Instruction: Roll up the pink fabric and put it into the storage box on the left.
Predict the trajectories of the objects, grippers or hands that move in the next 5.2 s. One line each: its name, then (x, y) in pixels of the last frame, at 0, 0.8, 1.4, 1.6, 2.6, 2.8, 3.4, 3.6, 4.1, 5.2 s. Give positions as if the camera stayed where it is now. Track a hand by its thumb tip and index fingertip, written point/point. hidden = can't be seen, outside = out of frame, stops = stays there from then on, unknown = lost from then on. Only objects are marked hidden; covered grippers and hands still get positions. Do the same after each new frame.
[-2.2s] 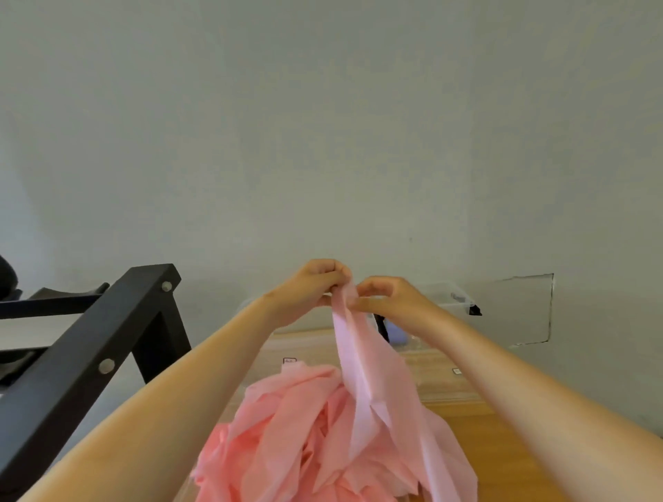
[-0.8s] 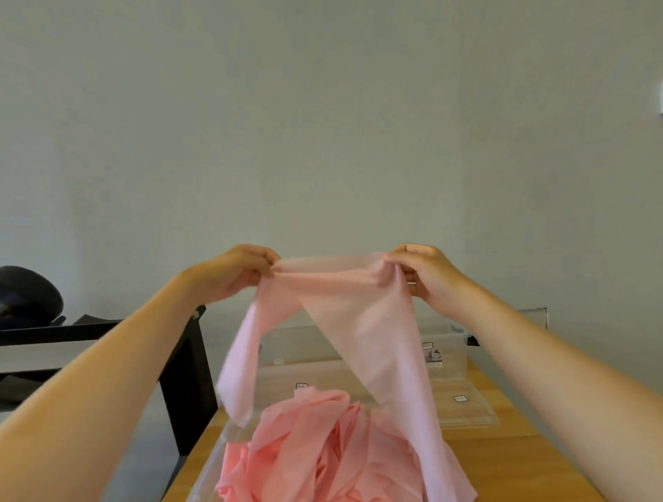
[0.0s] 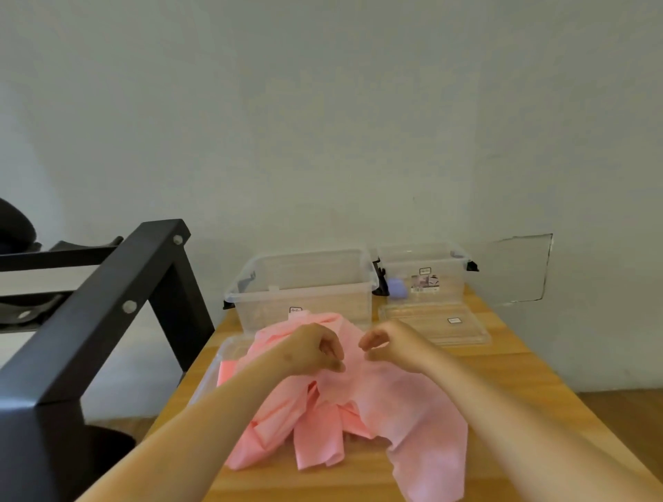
pink fabric strip: (394, 398) (382, 392) (365, 306) (333, 250) (327, 299) (340, 322) (374, 346) (378, 348) (374, 339) (300, 250)
left hand: (343, 370)/(341, 361) (358, 384)/(335, 376) (306, 214)/(296, 226) (289, 160)/(289, 176) (297, 248)/(295, 235) (299, 263)/(302, 257) (382, 358)/(379, 347) (394, 382)/(386, 366) (359, 344)/(361, 344) (249, 131)/(264, 133)
right hand: (363, 359)/(358, 349) (353, 354)/(353, 352) (358, 215)/(357, 215) (362, 191)/(355, 189) (328, 239)/(328, 227) (333, 255)/(329, 247) (398, 356)/(389, 341) (416, 376)/(399, 359) (391, 328)/(394, 333) (300, 136)/(303, 118)

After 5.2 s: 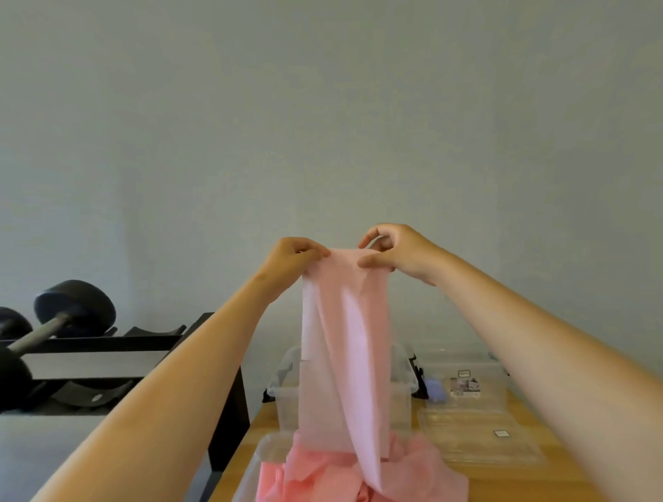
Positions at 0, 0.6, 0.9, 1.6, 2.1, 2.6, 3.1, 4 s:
pink fabric strip: (348, 352) (360, 322) (365, 308) (354, 374) (356, 399) (375, 480) (375, 480) (378, 458)
left hand: (317, 256)/(328, 257) (315, 229)/(311, 237) (305, 184)/(309, 207) (300, 279)/(302, 282) (319, 316)/(320, 311) (338, 376)/(340, 370) (370, 459)/(369, 441) (366, 493)/(361, 496)
right hand: (358, 263)/(361, 250) (380, 228)/(385, 232) (374, 179)/(386, 186) (380, 275)/(382, 279) (377, 309)/(376, 311) (371, 376)/(363, 359) (379, 455)/(374, 434) (396, 468)/(396, 472)

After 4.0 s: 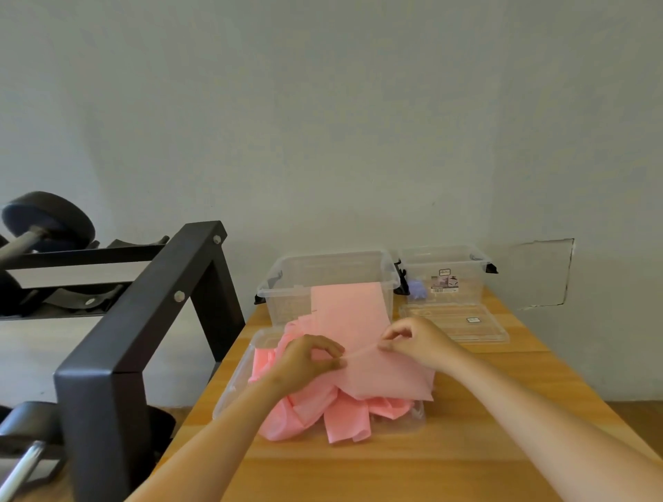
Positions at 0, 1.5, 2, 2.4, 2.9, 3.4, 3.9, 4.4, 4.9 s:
pink fabric strip: (363, 344) (350, 281) (354, 308) (354, 348) (356, 360) (352, 363) (353, 366) (379, 396) (386, 404)
left hand: (347, 363)/(343, 364) (310, 181)/(313, 181) (323, 258)/(325, 238) (337, 320)/(338, 308) (345, 390)/(345, 376) (328, 408)/(333, 390) (314, 412)/(316, 412) (329, 423)/(344, 434) (354, 454)/(351, 434)
right hand: (375, 343)/(375, 346) (360, 178)/(366, 179) (351, 250)/(353, 220) (363, 313)/(356, 303) (374, 391)/(369, 376) (377, 387)/(384, 393) (382, 383)/(395, 398) (406, 407)/(409, 389) (428, 450)/(434, 420)

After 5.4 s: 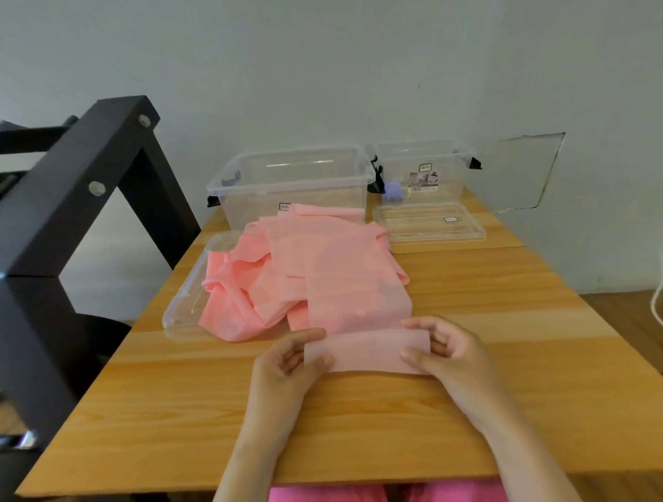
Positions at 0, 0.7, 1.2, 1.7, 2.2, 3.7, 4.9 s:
left hand: (331, 358)/(325, 334) (324, 333)/(324, 331) (322, 330)/(323, 331) (325, 341)/(320, 327) (313, 328)/(309, 328) (311, 333)/(317, 333) (315, 336)/(316, 333)
right hand: (400, 353)/(400, 327) (403, 326)/(398, 318) (407, 318)/(405, 325) (406, 318)/(402, 325) (411, 321)/(400, 316) (405, 328)/(405, 330) (410, 325)/(405, 325)

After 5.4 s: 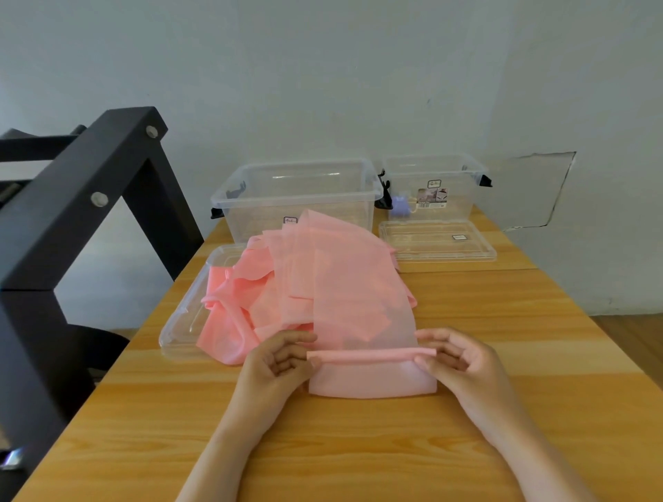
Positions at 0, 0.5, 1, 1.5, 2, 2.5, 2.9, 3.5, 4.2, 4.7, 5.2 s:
pink fabric strip: (363, 313) (363, 309) (363, 311) (362, 310) (358, 331) (361, 336) (361, 332) (360, 330) (358, 326) stops
left hand: (318, 363)/(317, 343) (313, 349)/(313, 352) (322, 364)/(318, 349) (313, 348)/(314, 351) (312, 348)/(316, 352) (320, 353)/(311, 357) (315, 351)/(317, 351) (320, 360)/(320, 354) (321, 360)/(317, 346) (312, 363)/(325, 355) (318, 354)/(325, 351)
right hand: (415, 359)/(412, 339) (417, 351)/(413, 351) (415, 357)/(411, 340) (419, 348)/(412, 347) (419, 345)/(417, 351) (410, 359)/(413, 362) (414, 350)/(407, 347) (412, 358)/(407, 352) (409, 360)/(406, 344) (414, 365)/(404, 355) (413, 354)/(404, 349)

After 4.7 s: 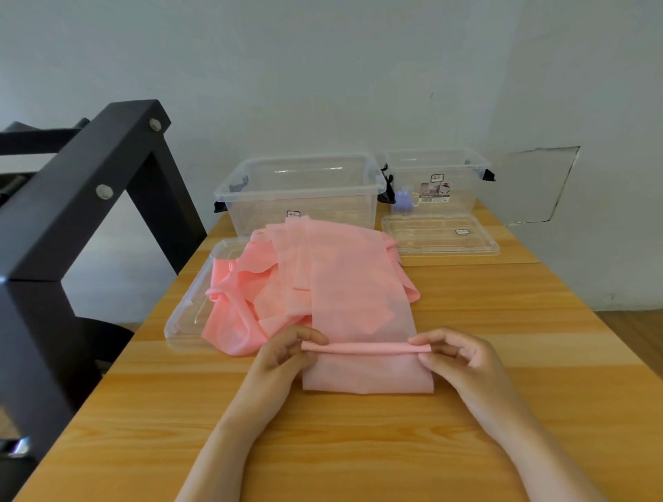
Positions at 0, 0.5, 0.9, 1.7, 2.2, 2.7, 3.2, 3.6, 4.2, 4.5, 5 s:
left hand: (317, 353)/(329, 345) (323, 345)/(329, 342) (328, 356)/(331, 341) (329, 358)/(331, 338) (323, 346)/(329, 342) (324, 352)/(329, 348) (325, 353)/(326, 349) (327, 363)/(328, 346) (328, 363)/(324, 337) (326, 349)/(326, 344) (325, 362)/(327, 352)
right hand: (418, 356)/(408, 345) (416, 345)/(407, 340) (413, 354)/(408, 341) (411, 357)/(409, 341) (419, 341)/(407, 336) (415, 349)/(412, 346) (415, 348)/(408, 338) (413, 354)/(405, 341) (412, 356)/(406, 338) (414, 350)/(404, 342) (412, 358)/(404, 347)

